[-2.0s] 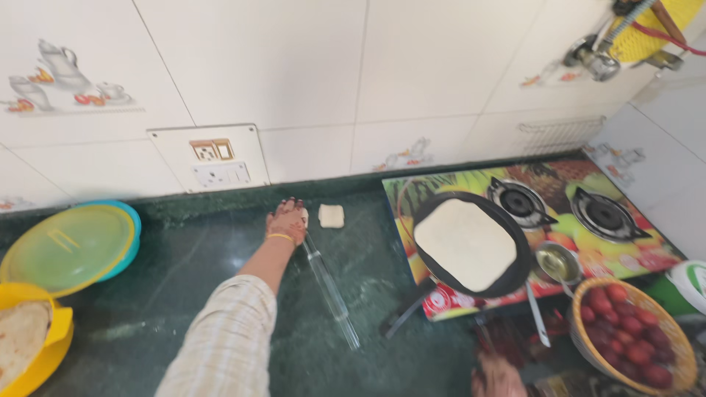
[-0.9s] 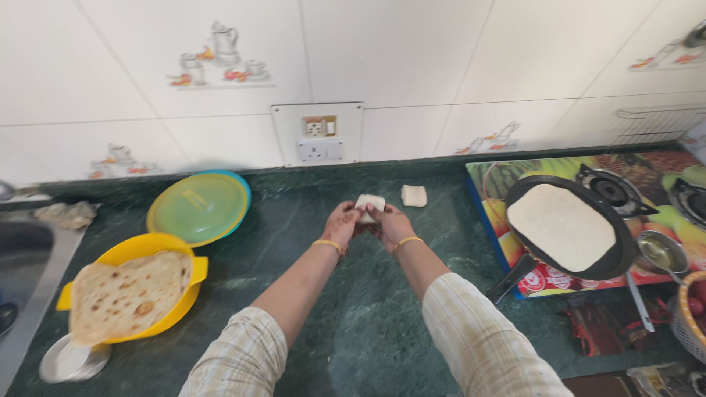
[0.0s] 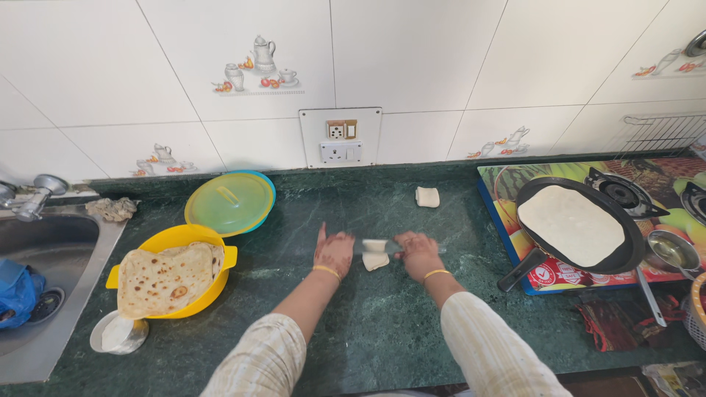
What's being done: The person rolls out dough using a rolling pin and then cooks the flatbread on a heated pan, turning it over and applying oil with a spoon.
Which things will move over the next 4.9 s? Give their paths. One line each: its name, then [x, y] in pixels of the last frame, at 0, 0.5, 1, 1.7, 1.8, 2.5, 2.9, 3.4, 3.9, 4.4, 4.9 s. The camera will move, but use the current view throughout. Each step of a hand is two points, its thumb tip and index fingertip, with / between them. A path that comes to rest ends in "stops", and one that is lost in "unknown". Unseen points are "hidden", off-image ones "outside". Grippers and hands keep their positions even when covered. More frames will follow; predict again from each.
small square dough piece: [375, 259] [375, 259] [375, 259] [375, 259] [375, 259] [375, 259] [375, 259] [371, 259] [356, 254] [366, 260] [366, 260]
clear glass rolling pin: [373, 246] [368, 248] [369, 243] [375, 252] [377, 261] [375, 257] [377, 262] [376, 311] [363, 309] [361, 280] [359, 240]
left hand: [347, 251]/[352, 233] [365, 257]/[345, 239] [364, 249]/[343, 233] [368, 267]/[342, 244] [370, 284]/[345, 255] [363, 274]/[341, 252] [360, 285]/[342, 257] [335, 313]/[341, 315] [319, 325]/[321, 325] [321, 291]/[322, 293] [347, 246]/[325, 235]
right hand: [396, 252]/[402, 241] [390, 250]/[402, 234] [386, 233]/[403, 217] [392, 249]/[406, 231] [397, 267]/[409, 244] [393, 254]/[407, 236] [398, 274]/[412, 248] [380, 247]/[370, 238] [374, 244]/[362, 254] [399, 279]/[404, 273] [376, 238]/[391, 219]

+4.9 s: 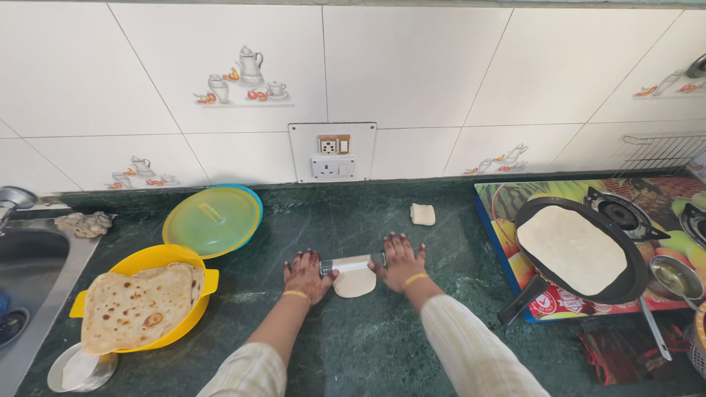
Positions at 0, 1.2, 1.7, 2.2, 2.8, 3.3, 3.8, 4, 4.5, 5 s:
small square dough piece: [354, 279] [354, 279] [354, 279] [354, 279] [365, 320] [366, 315] [350, 284] stops
clear glass rolling pin: [352, 264] [359, 292] [363, 302] [367, 312] [364, 340] [376, 348] [370, 362] [359, 337] [353, 279] [353, 294]
left hand: [339, 270]/[316, 256] [347, 308]/[323, 286] [353, 331]/[327, 296] [335, 325]/[325, 310] [314, 352]/[323, 352] [316, 353]/[328, 354] [311, 363]/[323, 363] [307, 343]/[318, 346] [340, 290]/[322, 265] [333, 316]/[314, 288]
right hand: [370, 262]/[386, 241] [383, 302]/[394, 276] [389, 316]/[399, 287] [391, 322]/[402, 294] [374, 300]/[375, 285] [370, 308]/[369, 298] [386, 307]/[355, 301] [379, 338]/[379, 321] [373, 290]/[390, 262] [369, 316]/[390, 282]

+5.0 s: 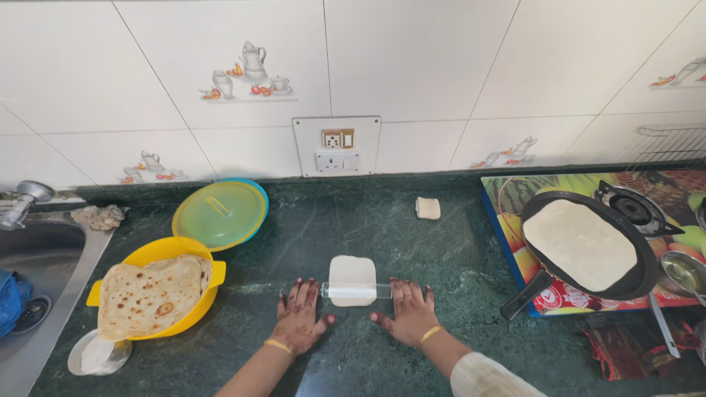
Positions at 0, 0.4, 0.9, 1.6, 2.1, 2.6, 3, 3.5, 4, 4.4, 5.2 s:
clear glass rolling pin: [355, 290] [353, 289] [355, 290] [355, 299] [353, 307] [388, 301] [428, 284] [435, 279] stops
large pale square flatbread: [579, 245] [579, 245] [579, 245] [579, 245] [579, 245] [579, 245] [579, 245] [599, 245] [587, 260] [581, 243] [573, 253]
left hand: [336, 312]/[318, 283] [339, 307]/[317, 275] [340, 309]/[319, 278] [335, 315]/[317, 283] [327, 323]/[315, 294] [347, 303]/[349, 303] [393, 291]/[393, 291] [522, 284]/[516, 286] [545, 305]/[537, 298] [545, 306]/[535, 299] [542, 311]/[543, 304]
right hand: [371, 312]/[393, 279] [370, 301]/[392, 268] [370, 311]/[393, 273] [369, 311]/[391, 278] [383, 322]/[390, 293] [424, 342]/[429, 312] [492, 374]/[466, 361] [643, 293]/[631, 284] [596, 309]/[603, 285] [625, 255]/[620, 254] [593, 265]/[613, 245]

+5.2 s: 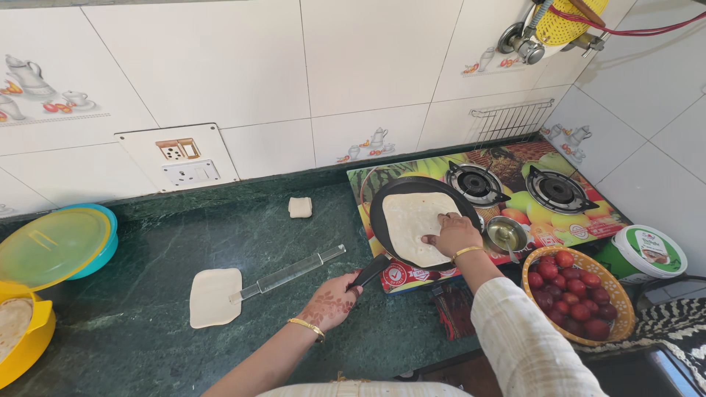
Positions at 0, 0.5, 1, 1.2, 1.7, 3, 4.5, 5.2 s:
left hand: [357, 288]/[366, 281] [357, 286]/[366, 277] [357, 287]/[364, 277] [367, 295]/[364, 278] [375, 292]/[360, 295] [363, 290]/[360, 288] [375, 292]/[368, 280] [375, 289]/[365, 277]
right hand: [421, 236]/[441, 215] [432, 234]/[441, 217] [438, 235]/[444, 225] [453, 215]/[453, 212] [449, 222]/[448, 226] [439, 222]/[436, 203] [426, 225]/[449, 214] [436, 217]/[446, 216]

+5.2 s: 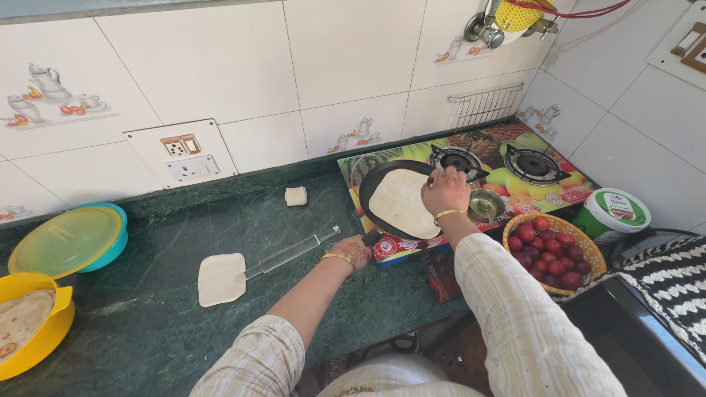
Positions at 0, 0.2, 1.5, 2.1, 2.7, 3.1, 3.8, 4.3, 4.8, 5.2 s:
steel slotted spoon: hidden hidden [464, 208] [447, 210] [427, 213] [415, 214] [412, 180] [419, 173] [426, 172] [430, 186]
left hand: [372, 254]/[363, 247] [373, 249]/[362, 247] [359, 245]/[351, 237] [358, 246]/[354, 235] [364, 254]/[360, 244] stops
right hand: [423, 187]/[432, 186] [419, 209]/[426, 204] [463, 226]/[474, 227] [464, 238]/[463, 223] [446, 231]/[436, 221] [430, 228]/[429, 222] [421, 194]/[422, 197] [431, 182]/[432, 189] [438, 184]/[439, 190] [441, 197]/[440, 199]

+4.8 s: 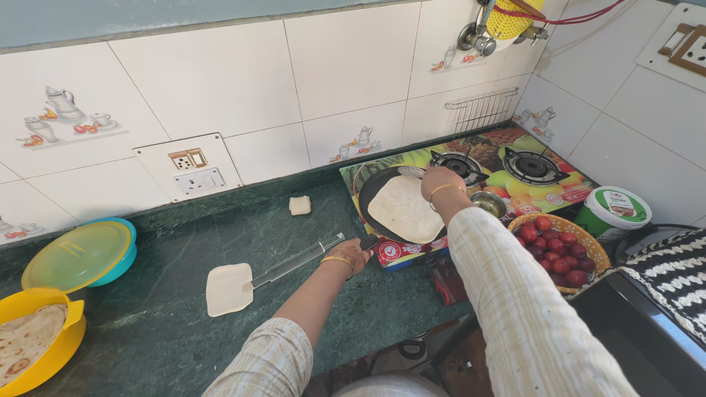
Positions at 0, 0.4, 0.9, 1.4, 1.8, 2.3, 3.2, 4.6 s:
steel slotted spoon: [420, 174] [425, 188] [441, 197] [446, 203] [441, 212] [437, 227] [405, 226] [416, 182]
right hand: [432, 185]/[434, 191] [436, 198]/[435, 201] [457, 213]/[454, 211] [456, 216]/[461, 219] [455, 224]/[459, 223] [452, 250]/[449, 242] [422, 241]/[416, 231] [425, 190]/[428, 198]

